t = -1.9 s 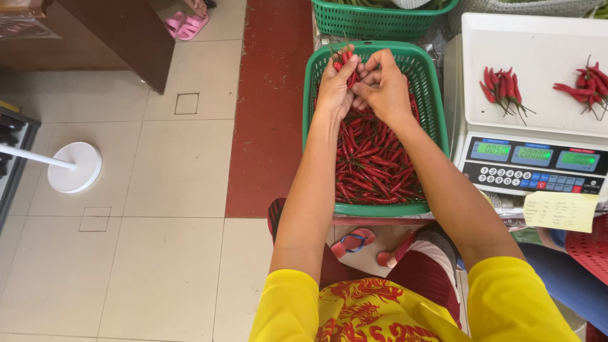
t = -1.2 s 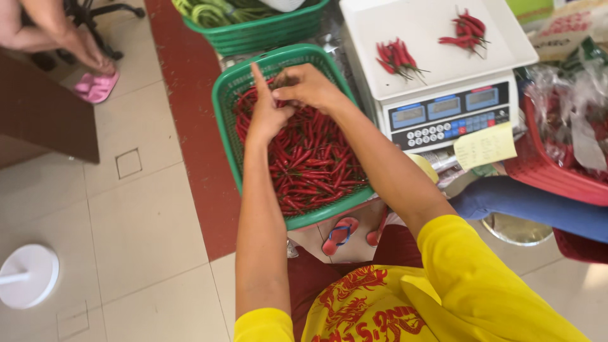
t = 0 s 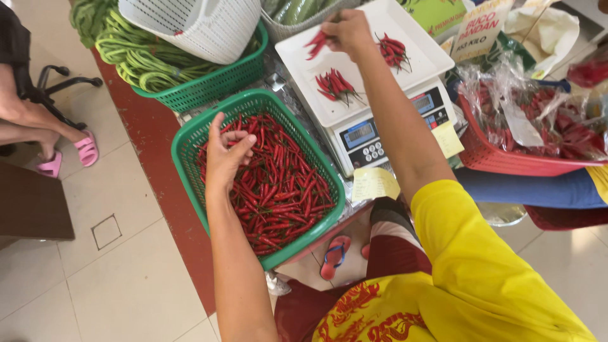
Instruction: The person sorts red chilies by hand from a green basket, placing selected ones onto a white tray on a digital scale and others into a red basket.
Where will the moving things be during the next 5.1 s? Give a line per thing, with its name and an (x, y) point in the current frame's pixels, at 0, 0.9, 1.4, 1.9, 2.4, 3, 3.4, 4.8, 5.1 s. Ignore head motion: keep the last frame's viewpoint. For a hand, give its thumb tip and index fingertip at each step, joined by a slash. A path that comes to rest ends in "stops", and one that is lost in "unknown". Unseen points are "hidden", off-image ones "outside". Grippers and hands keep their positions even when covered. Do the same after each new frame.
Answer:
bunch of red chilies: (318, 43) (321, 40) (335, 43) stops
small bunch of red chilies: hidden hidden hidden (238, 132) (253, 146) (237, 104) (225, 121) (321, 37) hidden
left hand: (252, 138)/(220, 114) (225, 141)/(223, 135) (207, 139)/(204, 131) (233, 141)/(232, 132) (242, 141)/(243, 135) (208, 133)/(208, 126) (223, 127)/(225, 120) (233, 129)/(232, 121) (228, 134)/(228, 128)
right hand: (323, 24)/(325, 24) (329, 47)/(331, 42) (256, 168)/(250, 159) (249, 131)/(248, 129) (244, 134)/(241, 132) (256, 107)/(253, 100) (239, 134)/(238, 131) (324, 25)/(328, 18) (341, 14)/(350, 1)

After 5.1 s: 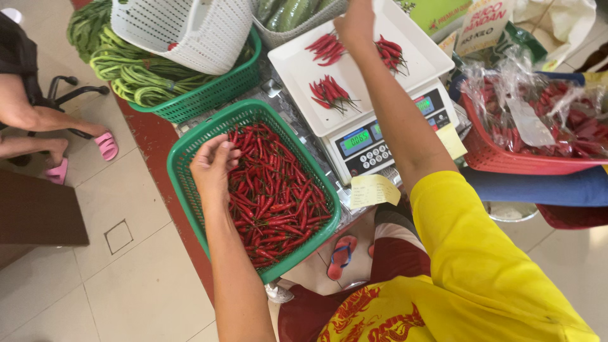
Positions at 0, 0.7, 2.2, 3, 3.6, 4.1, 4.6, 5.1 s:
single red chili: hidden hidden hidden (224, 138) (345, 42) hidden hidden hidden
left hand: (225, 144)/(225, 137) (212, 148)/(212, 143) (233, 168)/(220, 160) (218, 148)/(213, 144) (222, 152)/(216, 143) (232, 152)/(225, 148) (226, 150)/(220, 146) (217, 145)/(195, 135)
right hand: (336, 17)/(346, 4) (253, 171)/(248, 168) (233, 162)/(232, 152) (235, 138)/(236, 135) (350, 36)/(348, 28) (219, 145)/(211, 144) (238, 149)/(224, 145) (235, 114)/(231, 106)

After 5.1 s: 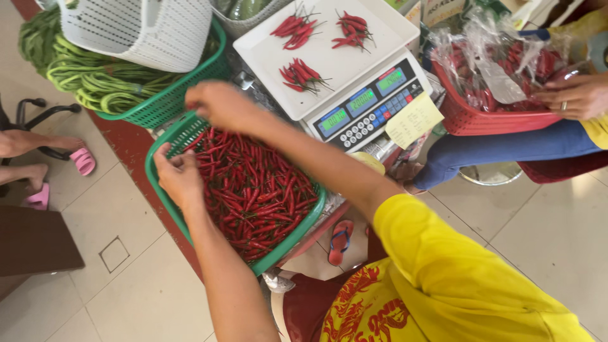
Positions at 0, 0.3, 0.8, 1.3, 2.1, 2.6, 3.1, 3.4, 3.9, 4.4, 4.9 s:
handful of red chilies: hidden hidden hidden hidden (203, 155) (196, 154) (186, 154) (180, 161) (194, 160) stops
left hand: (189, 151)/(163, 144) (189, 157)/(167, 147) (207, 164)/(188, 156) (199, 158)/(194, 155) (185, 150)/(191, 146) (185, 150)/(188, 141) (178, 145)/(185, 144) (167, 149)/(177, 143) (173, 150)/(172, 147) (174, 148)/(185, 145) (188, 145)/(182, 146)
right hand: (202, 117)/(197, 109) (285, 16)/(280, 18) (192, 164)/(188, 156) (206, 152)/(201, 145) (233, 165)/(217, 153) (213, 144)/(210, 140) (187, 163)/(179, 159) (192, 169)/(182, 169) (238, 149)/(227, 150) (185, 132)/(181, 127) (230, 127)/(222, 129)

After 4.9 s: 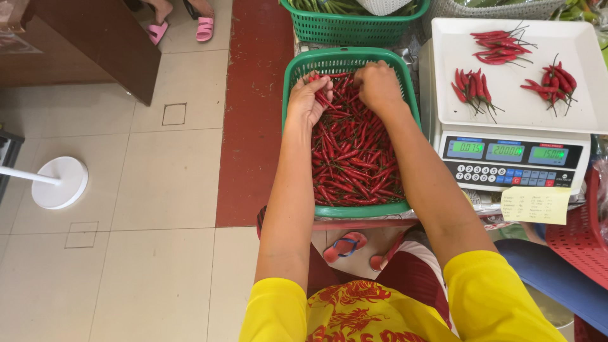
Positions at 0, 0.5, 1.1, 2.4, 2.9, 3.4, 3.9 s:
right hand: (365, 87)/(358, 84) (365, 89)/(355, 85) (334, 93)/(323, 76) (374, 98)/(373, 92) (371, 106)/(369, 96) (355, 116)/(361, 107) (354, 141)/(346, 112)

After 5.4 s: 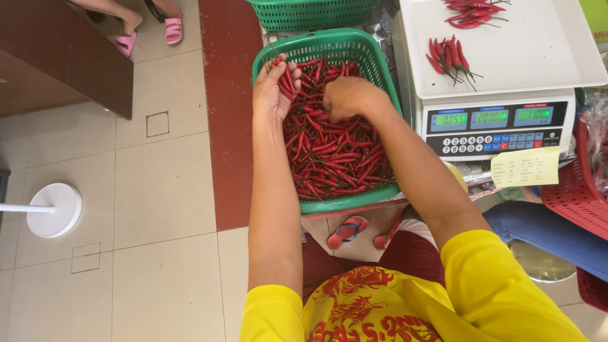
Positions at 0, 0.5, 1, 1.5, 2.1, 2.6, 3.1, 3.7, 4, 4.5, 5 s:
handful of red chilies: (286, 82) (288, 84) (311, 96) (312, 93) (309, 101) (304, 87) (310, 86) (435, 34) (560, 13) (560, 20) (554, 23)
left hand: (281, 62)/(282, 56) (286, 63)/(286, 57) (314, 71)/(319, 75) (318, 83)/(320, 77) (324, 88)/(325, 77) (314, 66)/(314, 63) (302, 58)/(310, 57) (327, 87)/(316, 60) (278, 160)/(266, 144) (277, 171)/(275, 156) (278, 171)/(276, 157)
right hand: (337, 122)/(337, 116) (323, 74)/(318, 81) (321, 92)/(325, 78) (335, 87)/(330, 72) (317, 80)/(308, 40) (331, 53)/(329, 25) (313, 83)/(315, 40) (425, 48)/(427, 27) (554, 26)/(563, 11) (558, 20)/(554, 24) (543, 36)/(556, 21)

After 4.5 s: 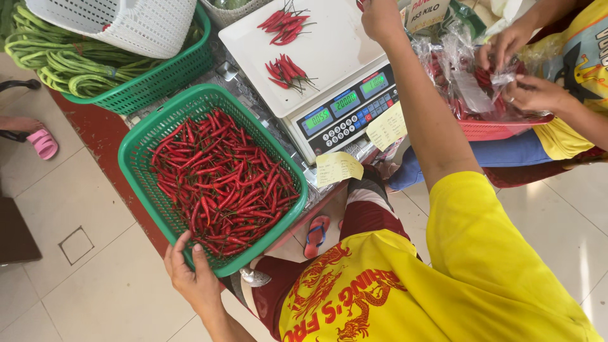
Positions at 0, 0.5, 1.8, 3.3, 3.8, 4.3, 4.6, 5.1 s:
handful of red chilies: (361, 5) (358, 9) (349, 33) stops
left hand: (197, 247)/(187, 235) (197, 247)/(187, 235) (202, 262)/(170, 235) stops
right hand: outside/(365, 3) (362, 15)/(364, 1) (242, 205)/(228, 201) (321, 19)/(321, 18) unknown

